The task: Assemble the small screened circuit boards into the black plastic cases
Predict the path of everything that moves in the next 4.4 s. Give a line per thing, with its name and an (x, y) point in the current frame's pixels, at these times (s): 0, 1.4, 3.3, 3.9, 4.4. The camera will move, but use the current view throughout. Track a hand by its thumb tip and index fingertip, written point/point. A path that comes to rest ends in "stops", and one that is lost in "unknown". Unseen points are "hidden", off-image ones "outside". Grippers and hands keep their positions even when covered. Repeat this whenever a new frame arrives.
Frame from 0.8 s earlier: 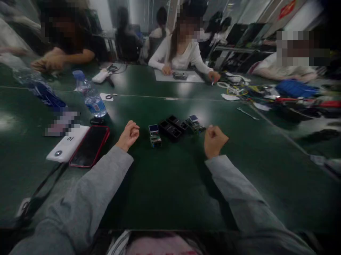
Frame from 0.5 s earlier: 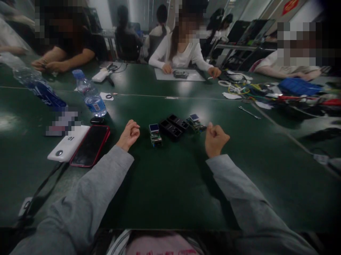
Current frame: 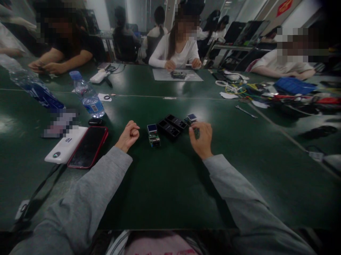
black plastic case: (176, 123) (179, 126) hidden (311, 180) (311, 180)
green circuit board with small screen: (192, 120) (192, 120) (192, 120) (190, 124) (185, 129)
right hand: (191, 129)/(191, 129) (185, 129)/(185, 123) (288, 159)/(302, 139) (191, 129)/(190, 121) (190, 128)/(187, 124)

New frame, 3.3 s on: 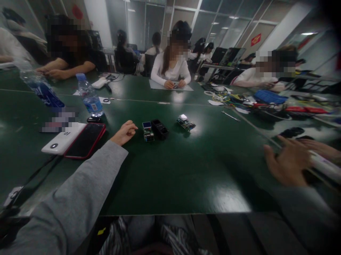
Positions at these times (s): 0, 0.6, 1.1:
green circuit board with small screen: (185, 123) (182, 123) (177, 127)
right hand: (262, 147)/(271, 131) (183, 128)/(182, 120) (181, 125)/(179, 123)

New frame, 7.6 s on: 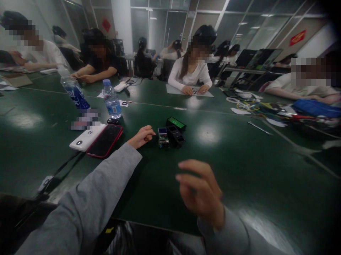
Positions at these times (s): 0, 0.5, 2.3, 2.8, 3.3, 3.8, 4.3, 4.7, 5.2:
black plastic case: (175, 136) (176, 138) hidden (337, 197) hidden hidden hidden hidden hidden

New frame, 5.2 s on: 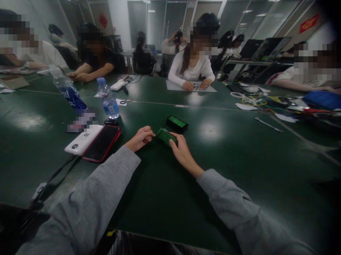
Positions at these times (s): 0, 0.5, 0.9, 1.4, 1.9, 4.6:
right hand: (171, 140)/(169, 133) (172, 139)/(171, 133) (173, 138)/(174, 131) (168, 144)/(168, 133) (165, 144)/(169, 135) unknown

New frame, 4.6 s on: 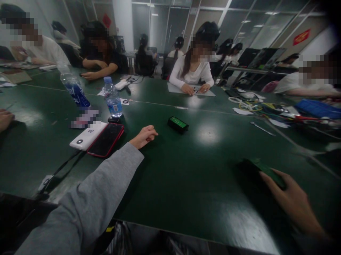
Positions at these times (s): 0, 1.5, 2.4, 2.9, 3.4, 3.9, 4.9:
black plastic case: hidden (165, 139) (171, 133) stops
green circuit board with small screen: hidden (166, 137) (172, 130) (172, 131) stops

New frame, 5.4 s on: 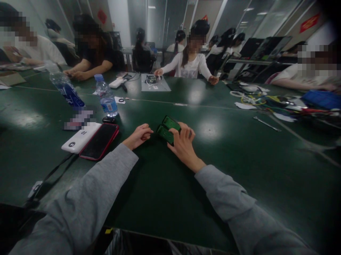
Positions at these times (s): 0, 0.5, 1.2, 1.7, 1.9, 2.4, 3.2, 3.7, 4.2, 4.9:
black plastic case: (172, 125) (167, 126) (159, 129) (158, 131) (157, 131) (157, 130) (158, 134) stops
black plastic case: (166, 136) (163, 138) (157, 144) stops
green circuit board with small screen: (172, 125) (166, 126) (159, 131) (157, 133) (156, 134) (155, 135) (156, 141) stops
green circuit board with small screen: (166, 135) (163, 138) (157, 143) (156, 146) (156, 146) (155, 145) hidden hidden hidden hidden
left hand: (154, 132)/(143, 130) (155, 132)/(144, 130) (149, 119)/(156, 123) (145, 118)/(153, 124) (143, 118)/(151, 125) (142, 118)/(151, 125) (139, 119)/(151, 127) stops
right hand: (171, 142)/(169, 130) (170, 143)/(165, 133) (158, 151)/(159, 135) (155, 156)/(159, 133) (156, 154)/(158, 134) (158, 151)/(155, 141) (156, 152)/(163, 129) (158, 150)/(163, 130) (160, 146)/(164, 129) (158, 149)/(163, 129)

